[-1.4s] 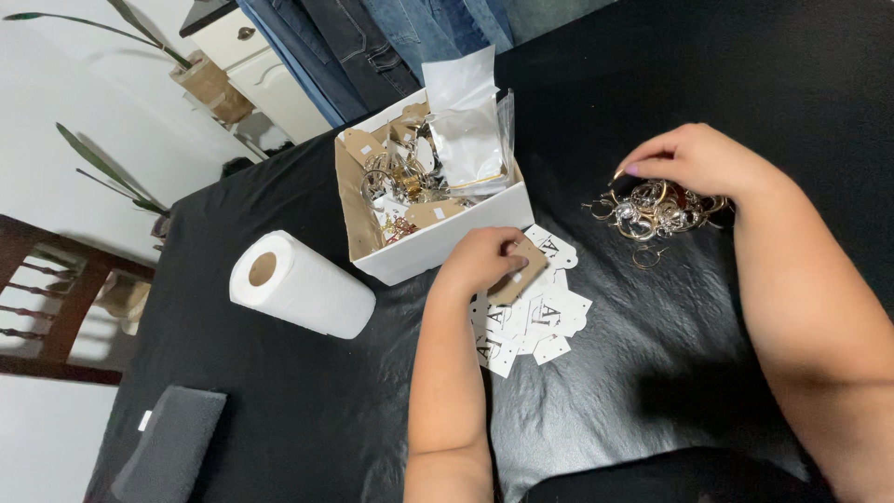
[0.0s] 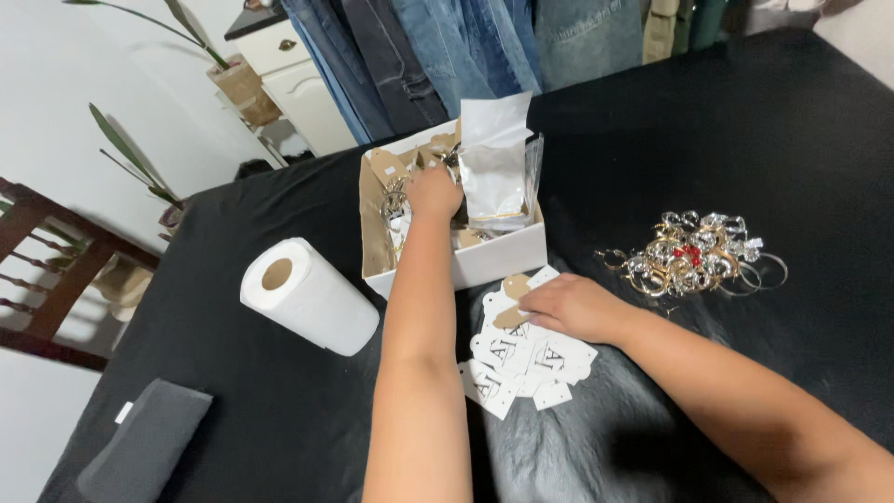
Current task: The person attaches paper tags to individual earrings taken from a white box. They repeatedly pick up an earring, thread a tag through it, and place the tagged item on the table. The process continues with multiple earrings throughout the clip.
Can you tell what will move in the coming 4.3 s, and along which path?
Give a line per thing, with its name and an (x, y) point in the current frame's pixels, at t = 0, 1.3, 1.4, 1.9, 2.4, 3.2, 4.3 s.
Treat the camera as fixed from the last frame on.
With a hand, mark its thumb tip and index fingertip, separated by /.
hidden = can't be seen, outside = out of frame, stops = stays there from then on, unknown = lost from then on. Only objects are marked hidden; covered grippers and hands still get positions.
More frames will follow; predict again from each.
brown and white earring card: hidden (391, 141) (373, 128) (461, 191) (509, 239) (495, 247) (549, 208)
brown and white earring card: hidden hidden hidden hidden (566, 292) (563, 330) (593, 373)
chunky silver earring: hidden hidden hidden (495, 232) (544, 273) (533, 283) (549, 252)
chunky silver earring: hidden hidden hidden (510, 215) (555, 258) (536, 268) (554, 242)
left hand: (454, 181)/(442, 170) (369, 140)/(373, 144) (349, 123)/(354, 128) (422, 158)/(421, 154) (466, 212)/(463, 205) (459, 224)/(456, 214) (541, 247)/(545, 238)
right hand: (527, 320)/(522, 309) (525, 309)/(520, 306) (525, 308)/(521, 304) (562, 253)/(560, 228) (545, 286)/(541, 281) (543, 298)/(543, 288) (558, 258)/(556, 241)

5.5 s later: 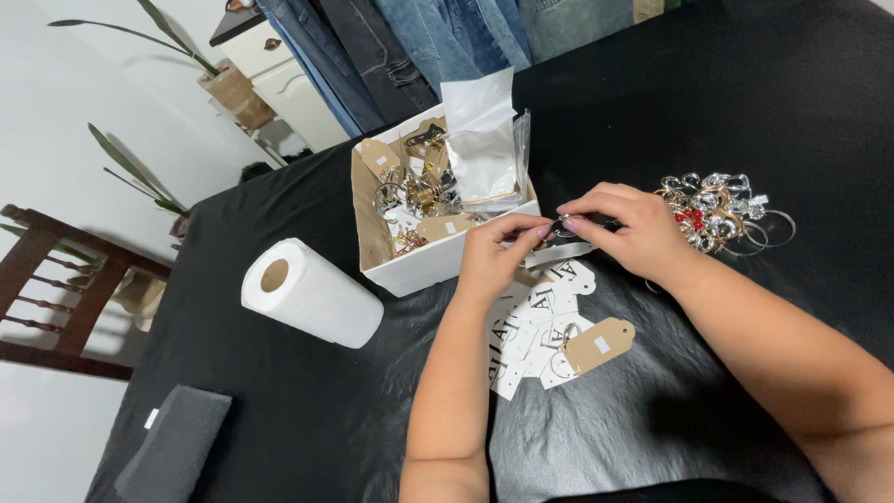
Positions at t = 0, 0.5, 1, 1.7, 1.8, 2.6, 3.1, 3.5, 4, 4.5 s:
brown and white earring card: (559, 253) (558, 254) (565, 256) (550, 197) (550, 195) (548, 184) (531, 211) (538, 287) stops
chunky silver earring: (556, 226) (557, 228) (612, 202) hidden hidden hidden hidden hidden hidden hidden
left hand: (550, 230)/(552, 221) (551, 232)/(554, 222) (554, 273)/(550, 245) (535, 217)/(538, 214) (535, 215)/(539, 212) (547, 227)/(553, 220) (527, 226)/(528, 227) (535, 227)/(537, 225) (553, 236)/(557, 226) (556, 238)/(559, 228)
right hand: (567, 220)/(561, 211) (561, 225)/(555, 219) (612, 201)/(611, 194) (576, 224)/(560, 226) (579, 222)/(559, 225) (564, 228)/(561, 213) (566, 228)/(561, 219) (571, 232)/(564, 224) (572, 228)/(567, 223) (568, 234)/(561, 232)

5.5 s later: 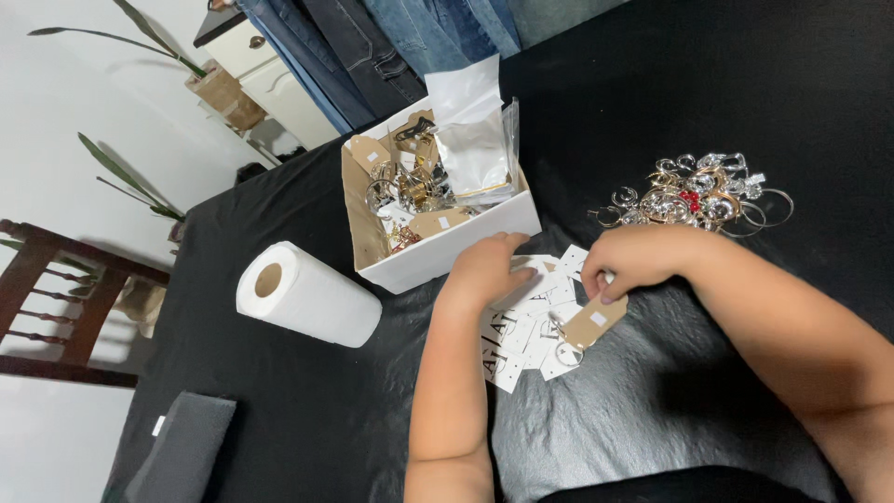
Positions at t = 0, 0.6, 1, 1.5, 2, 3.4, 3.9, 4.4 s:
brown and white earring card: (594, 319) (580, 220) (569, 211) (569, 199) (567, 213) (617, 204) (569, 214) (579, 232)
silver hoop earring: (567, 355) (575, 257) (558, 242) (564, 237) (569, 247) hidden hidden hidden
silver hoop earring: (555, 327) (562, 246) hidden hidden hidden (587, 245) (569, 242) (563, 245)
left hand: (537, 273)/(529, 238) (568, 250)/(580, 251) (546, 222)/(552, 218) (541, 218)/(542, 234) (557, 223)/(560, 241) (579, 235)/(587, 223) (559, 221)/(569, 210) (557, 222)/(566, 213)
right hand: (606, 300)/(597, 299) (597, 192)/(591, 182) (586, 198)/(591, 188) (569, 223)/(566, 215) (595, 230)/(551, 188) (610, 204)/(592, 192) (573, 237)/(576, 233) (589, 206)/(579, 172)

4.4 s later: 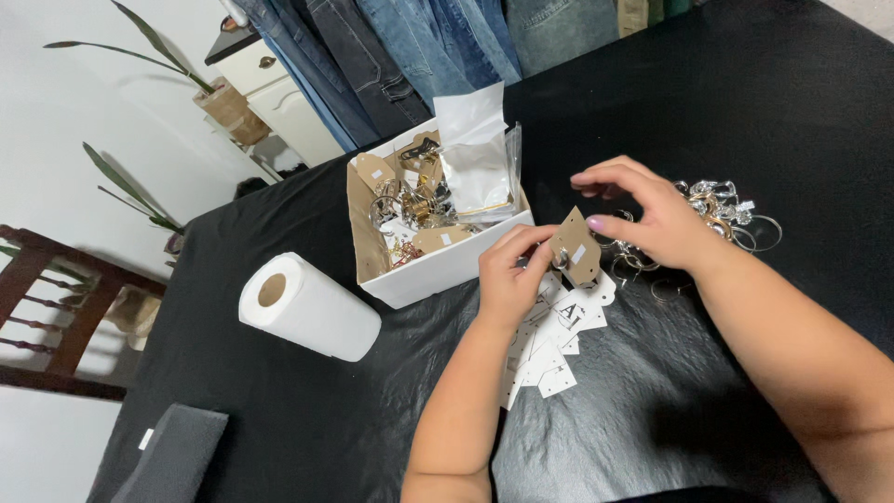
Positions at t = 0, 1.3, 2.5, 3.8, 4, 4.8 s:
brown and white earring card: hidden hidden hidden (518, 215) (561, 180) (531, 202)
small silver earring: hidden hidden hidden hidden (537, 215) (555, 227)
left hand: (554, 239)/(563, 231) (395, 227)/(390, 205) (410, 152)/(406, 140) (492, 209)/(492, 217) (513, 215)/(528, 204) (543, 226)/(542, 226)
right hand: (585, 225)/(575, 192) (548, 301)/(532, 279) (538, 367)/(507, 330) (548, 249)/(548, 232) (557, 233)/(558, 215) (558, 227)/(558, 213)

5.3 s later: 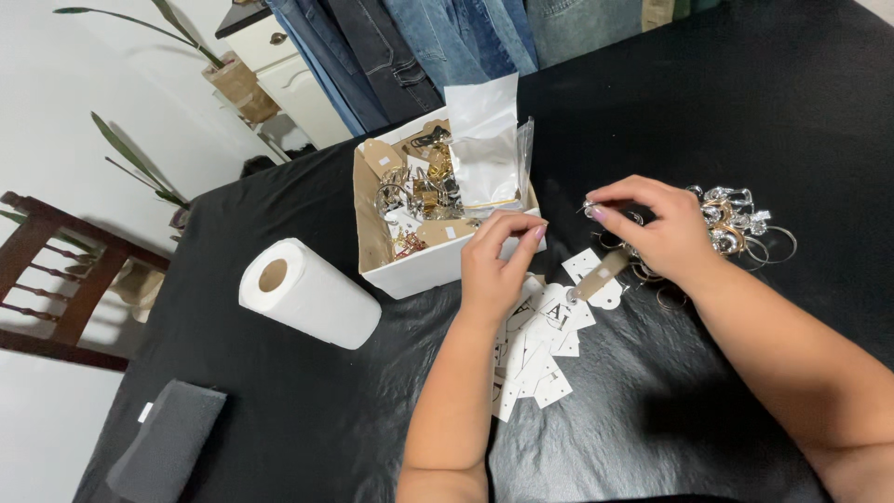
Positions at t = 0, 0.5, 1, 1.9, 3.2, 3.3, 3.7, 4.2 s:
brown and white earring card: (602, 274) (602, 274) (602, 274) (571, 203) (636, 364) stops
small silver earring: (590, 208) (578, 236) (593, 227) hidden hidden hidden hidden hidden
small silver earring: hidden hidden hidden (572, 249) (592, 205) (580, 219) (582, 226) (581, 229)
left hand: (542, 226)/(545, 225) (564, 242)/(565, 238) (586, 245)/(586, 235) (558, 221)/(561, 212) (553, 226)/(552, 221) (561, 230)/(562, 224) (573, 239)/(573, 228) (571, 238)/(572, 231)
right hand: (591, 213)/(592, 200) (580, 242)/(580, 234) (598, 230)/(600, 220) (575, 254)/(586, 241) (595, 209)/(592, 198) (586, 222)/(583, 209) (585, 231)/(582, 218) (586, 234)/(582, 224)

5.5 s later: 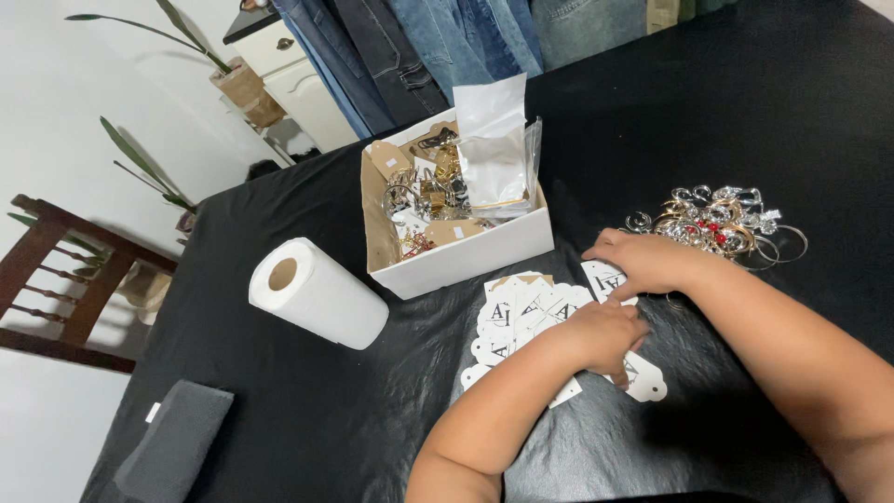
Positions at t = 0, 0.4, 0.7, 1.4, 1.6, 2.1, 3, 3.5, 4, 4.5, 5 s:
white logo paper tag: (608, 281) (628, 307) (581, 291) (578, 304) (578, 304) hidden hidden hidden hidden hidden hidden
brown and white earring card: (388, 158) (388, 158) (388, 158) (394, 147) (378, 105) (583, 177) (590, 199) (594, 197) (595, 242) (560, 233) (601, 235)
large gold hoop earring: hidden hidden hidden hidden hidden (585, 236) (606, 238) (606, 240) (611, 219) hidden hidden
large gold hoop earring: hidden hidden hidden hidden hidden (580, 239) (592, 242) (591, 245) (607, 241) (578, 246) (599, 241)
left hand: (623, 390)/(630, 352) (564, 296)/(561, 275) (471, 224)/(467, 222) (412, 152)/(402, 154) (385, 146)/(384, 119) (562, 230)/(577, 194) (587, 238)/(588, 233) (557, 228)/(559, 219) (582, 250)/(586, 244) (557, 238)/(561, 230) (574, 227)/(567, 210)
right hand: (611, 303)/(590, 262) (609, 284)/(612, 278) (582, 260)/(576, 256) (553, 288)/(551, 285) (553, 279)/(550, 278) (595, 227)/(595, 218) (609, 208)/(607, 205) (609, 215)/(606, 212) (619, 203)/(616, 200) (657, 215)/(654, 198) (612, 222)/(600, 223)

